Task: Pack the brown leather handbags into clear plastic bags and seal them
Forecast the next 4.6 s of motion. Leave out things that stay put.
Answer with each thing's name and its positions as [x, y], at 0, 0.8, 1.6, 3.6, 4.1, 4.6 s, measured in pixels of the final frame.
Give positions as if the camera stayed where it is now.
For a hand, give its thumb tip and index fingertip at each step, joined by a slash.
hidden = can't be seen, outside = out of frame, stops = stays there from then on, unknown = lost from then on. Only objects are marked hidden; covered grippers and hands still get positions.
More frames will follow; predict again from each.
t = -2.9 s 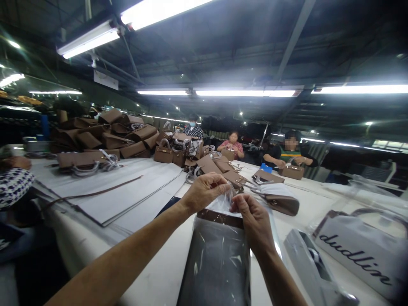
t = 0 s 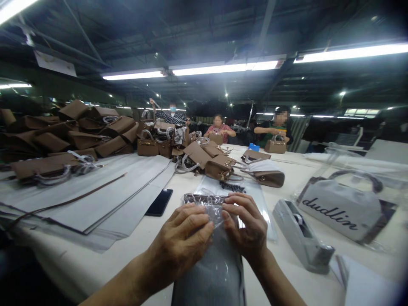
brown handbag with grey cover in clear plastic bag: [210, 265] [199, 251] [193, 247] hidden [207, 243] [202, 257]
left hand: [208, 238]/[218, 230] [192, 233]/[205, 224] [181, 188]/[180, 190] unknown
right hand: [228, 214]/[225, 209] [329, 241]/[327, 232] [207, 192]/[206, 190] [319, 230]/[322, 236] unknown

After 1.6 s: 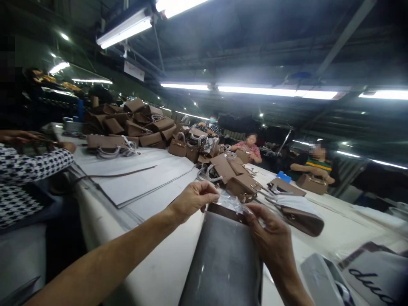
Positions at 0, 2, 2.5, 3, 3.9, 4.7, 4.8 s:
brown handbag with grey cover in clear plastic bag: [224, 265] hidden [237, 267] [234, 281] [228, 284] [238, 294] [238, 293]
piece of clear tape: hidden hidden hidden [330, 280] [248, 256] hidden hidden
right hand: [247, 212]/[244, 210] outside unknown

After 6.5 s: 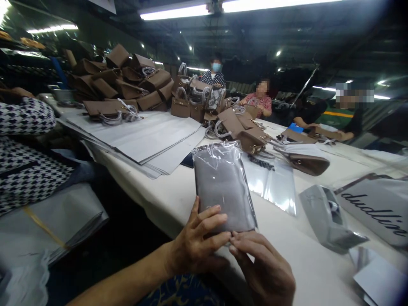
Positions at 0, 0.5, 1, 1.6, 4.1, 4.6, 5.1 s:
brown handbag with grey cover in clear plastic bag: [222, 189] [228, 165] [262, 195] [272, 203] hidden [296, 206] [296, 216]
piece of clear tape: hidden hidden hidden hidden [367, 248] [323, 225] [310, 233]
left hand: [224, 254]/[227, 234] [228, 190]/[233, 190] [261, 168]/[268, 172] [283, 220]/[295, 216] unknown
right hand: [235, 252]/[233, 250] [244, 203]/[249, 183] [293, 251]/[312, 226] [311, 231]/[307, 236] [364, 238]/[370, 252] [336, 236]/[349, 246] [313, 238]/[317, 217]

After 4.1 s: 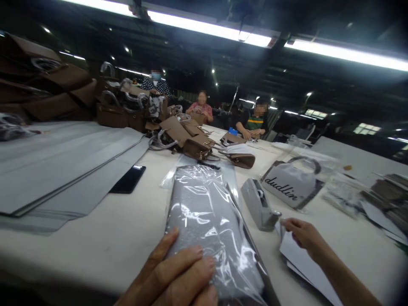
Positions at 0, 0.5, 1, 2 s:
brown handbag with grey cover in clear plastic bag: hidden [208, 246] [213, 254] [206, 240]
piece of clear tape: [280, 226] [230, 268] [229, 267] hidden
right hand: [278, 219]/[282, 228] [238, 290]/[254, 284] [229, 279]/[236, 239] [251, 252]/[238, 219]

